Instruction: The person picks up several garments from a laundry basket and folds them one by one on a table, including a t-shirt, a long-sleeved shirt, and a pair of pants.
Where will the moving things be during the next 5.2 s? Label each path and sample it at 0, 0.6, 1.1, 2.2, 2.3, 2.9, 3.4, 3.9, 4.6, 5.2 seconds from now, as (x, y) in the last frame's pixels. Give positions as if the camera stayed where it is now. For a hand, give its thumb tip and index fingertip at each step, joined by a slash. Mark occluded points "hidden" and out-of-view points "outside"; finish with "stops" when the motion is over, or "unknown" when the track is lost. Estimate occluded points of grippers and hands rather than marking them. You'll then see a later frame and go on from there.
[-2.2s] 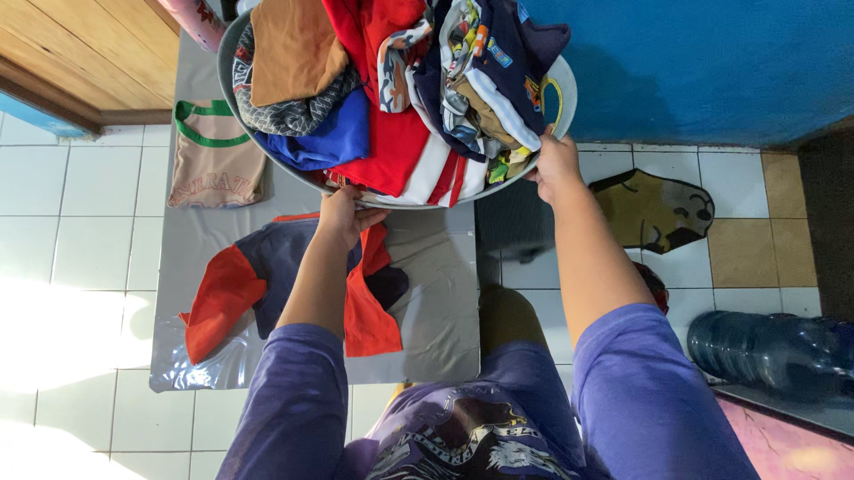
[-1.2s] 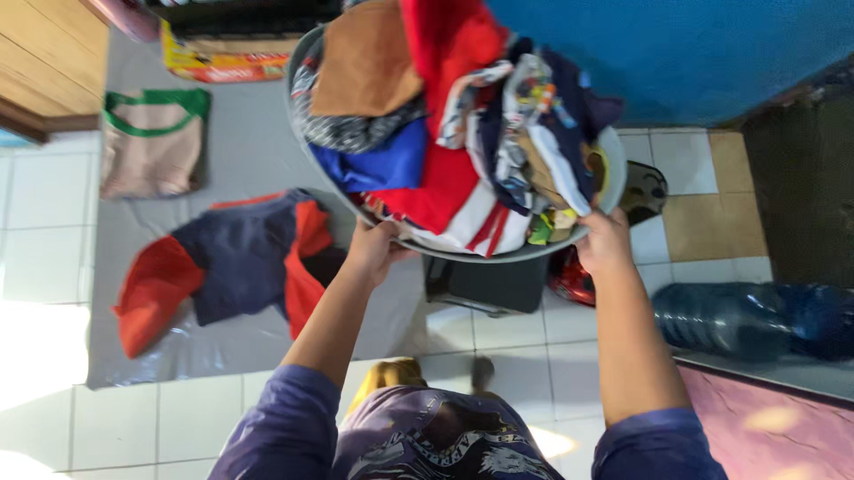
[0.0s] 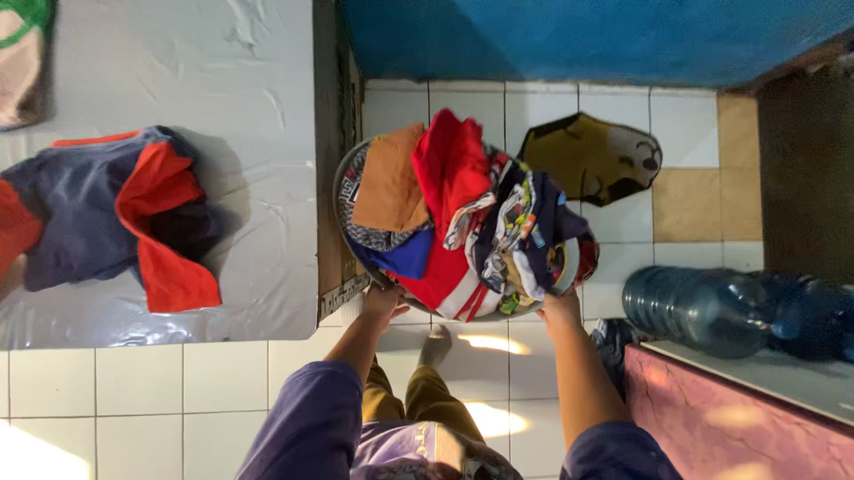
gray laundry basket of clothes: (460, 224) (437, 278) stops
navy shirt with long red sleeves: (87, 213) (87, 213) (87, 213) (31, 320) (73, 297) outside outside (167, 190) (212, 222) (235, 215)
left hand: (408, 282)/(408, 276) (327, 317)/(333, 309) (192, 294)/(197, 282) (60, 199)/(98, 195) (79, 185)/(113, 184) outside outside (71, 273)/(105, 274) (53, 162)/(96, 159) (156, 227)/(158, 218)
right hand: (541, 283)/(552, 271) (421, 296)/(423, 278) (278, 267)/(289, 251) (169, 294)/(164, 218) (163, 252)/(186, 181) (298, 220)/(286, 184) outside (335, 261)/(337, 249) (394, 255)/(404, 253) (393, 265)/(407, 258)

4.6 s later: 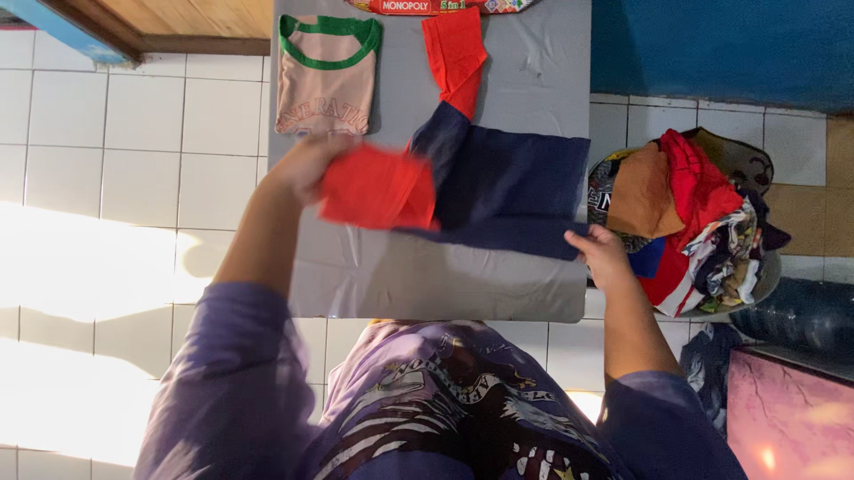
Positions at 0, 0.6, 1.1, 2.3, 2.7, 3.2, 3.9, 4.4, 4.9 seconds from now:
navy shirt with long red sleeves: (480, 187) (470, 190) (445, 195) (458, 202) (454, 202) (451, 202) (446, 208) (454, 214) (450, 216)
left hand: (353, 139)/(364, 142) (369, 209)/(368, 201) (345, 245)/(333, 241) (426, 250)/(431, 238) (373, 256)/(377, 231) (350, 245)/(357, 238) (343, 197)/(330, 198) (416, 131)/(405, 106) (375, 103)/(378, 107)
right hand: (567, 235)/(570, 234) (559, 245)/(566, 241) (543, 228)/(556, 220) (486, 197)/(444, 203) (525, 200)/(524, 195) (530, 241)/(547, 229) (511, 233)/(522, 199) (526, 180)/(533, 153) (519, 192)/(521, 156)

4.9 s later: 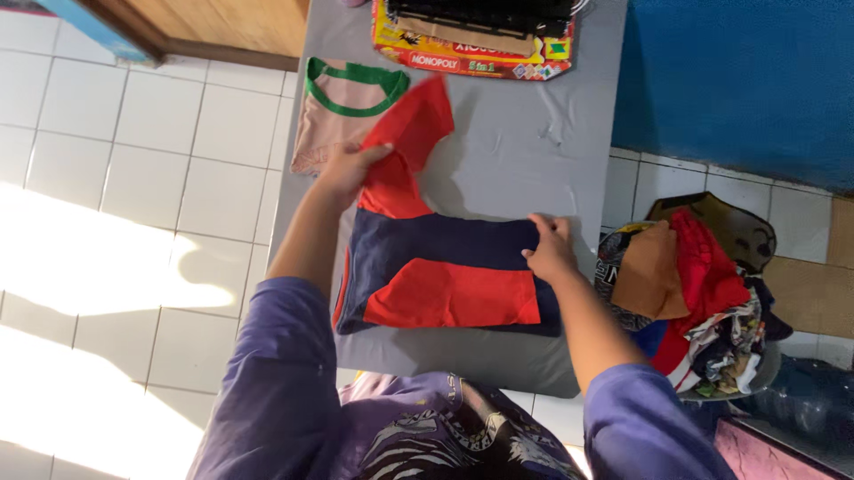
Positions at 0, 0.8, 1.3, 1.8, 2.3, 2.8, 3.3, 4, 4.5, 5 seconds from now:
navy shirt with long red sleeves: (451, 271) (431, 305) (433, 316) (434, 297) (426, 288) (418, 297) (394, 285) (396, 291) (467, 154) (450, 132)
left hand: (387, 152)/(390, 154) (395, 331)/(418, 317) (387, 317)/(397, 300) (426, 296)/(440, 274) (373, 261)/(340, 232) (352, 272)/(362, 264) (361, 262)/(341, 231) (403, 284)/(391, 255) (426, 165)/(437, 169) (423, 182)/(415, 165)
right hand: (525, 252)/(531, 215) (488, 319)/(476, 288) (480, 332)/(486, 318) (475, 286)/(479, 267) (492, 280)/(528, 262) (481, 288)/(486, 276) (438, 275)/(439, 255) (423, 285)/(449, 267) (453, 215)/(440, 192) (459, 189)/(481, 164)

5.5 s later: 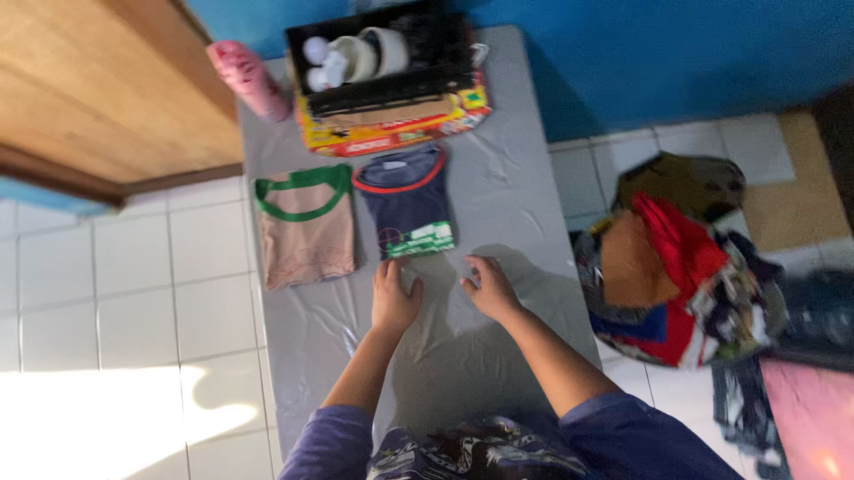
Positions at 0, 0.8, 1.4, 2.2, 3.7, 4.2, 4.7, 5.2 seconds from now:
red t-shirt with gray trim: (685, 247) (685, 247) (685, 247) (673, 259) (439, 328) (438, 326) (409, 372) (443, 349)
navy garment with colorful print: (741, 277) (741, 277) (720, 260) (730, 268) stops
left hand: (417, 283)/(403, 259) (547, 318)/(552, 307) (626, 301)/(625, 292) (634, 264)/(627, 263) (379, 385)/(363, 360) (359, 364)/(358, 359) (361, 348)/(366, 335) (265, 356)/(255, 337)
right hand: (463, 281)/(467, 257) (601, 329)/(603, 320) (676, 250)/(693, 241) (713, 279)/(699, 278) (513, 322)/(529, 298) (498, 307)/(503, 299) (442, 394)/(440, 367) (544, 302)/(545, 300)

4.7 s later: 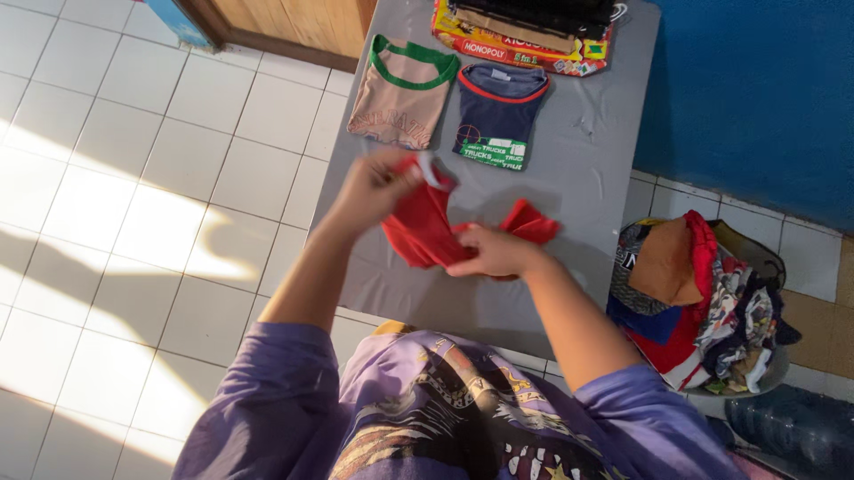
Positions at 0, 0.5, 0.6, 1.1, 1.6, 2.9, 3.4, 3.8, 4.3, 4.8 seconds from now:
red t-shirt with gray trim: (440, 229) (478, 225) (485, 223) (499, 208) (472, 216) (459, 217) (461, 224) (471, 199) (472, 201) (476, 224)
left hand: (420, 174)/(426, 171) (345, 137)/(341, 123) (349, 202)/(345, 170) (390, 109)/(367, 95) (381, 252)/(361, 239) (373, 282)/(368, 272) (356, 291)/(354, 295) (370, 183)/(370, 179) (369, 221)/(357, 223) (374, 241)/(355, 222)
right hand: (453, 275)/(458, 258) (574, 239)/(573, 244) (600, 231)/(588, 211) (647, 203)/(633, 198) (521, 295)/(553, 293) (558, 278)/(556, 268) (553, 315)/(547, 315) (584, 260)/(582, 260) (560, 274)/(567, 281) (576, 287)/(594, 269)

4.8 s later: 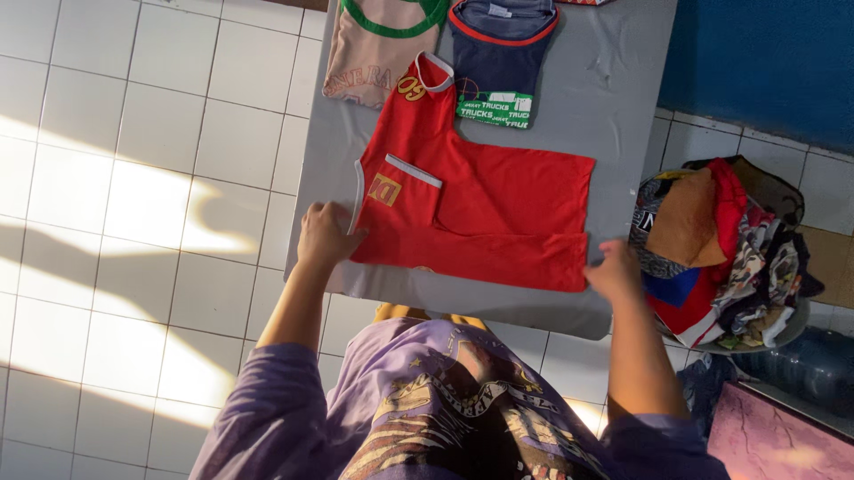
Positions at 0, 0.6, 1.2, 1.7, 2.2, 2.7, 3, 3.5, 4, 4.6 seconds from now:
red t-shirt with gray trim: (474, 211) (478, 222) (468, 229) (459, 237) (421, 242) (424, 239) (413, 217) (389, 58) (396, 89) (382, 81)
left hand: (363, 237)/(340, 217) (420, 117)/(409, 103) (399, 160)/(395, 155) (386, 285)/(378, 260) (406, 240)/(400, 220) (403, 231)/(394, 227) (382, 178)/(430, 182) (315, 58)/(369, 46) (367, 118)/(363, 92) (444, 186)/(448, 180)
right hand: (583, 270)/(602, 248) (563, 184)/(584, 160) (580, 219)/(581, 210) (545, 258)/(555, 258) (447, 258)/(446, 230) (451, 251)/(457, 238) (414, 230)/(394, 200) (404, 136)/(380, 110) (434, 143)/(453, 121) (502, 205)/(508, 197)

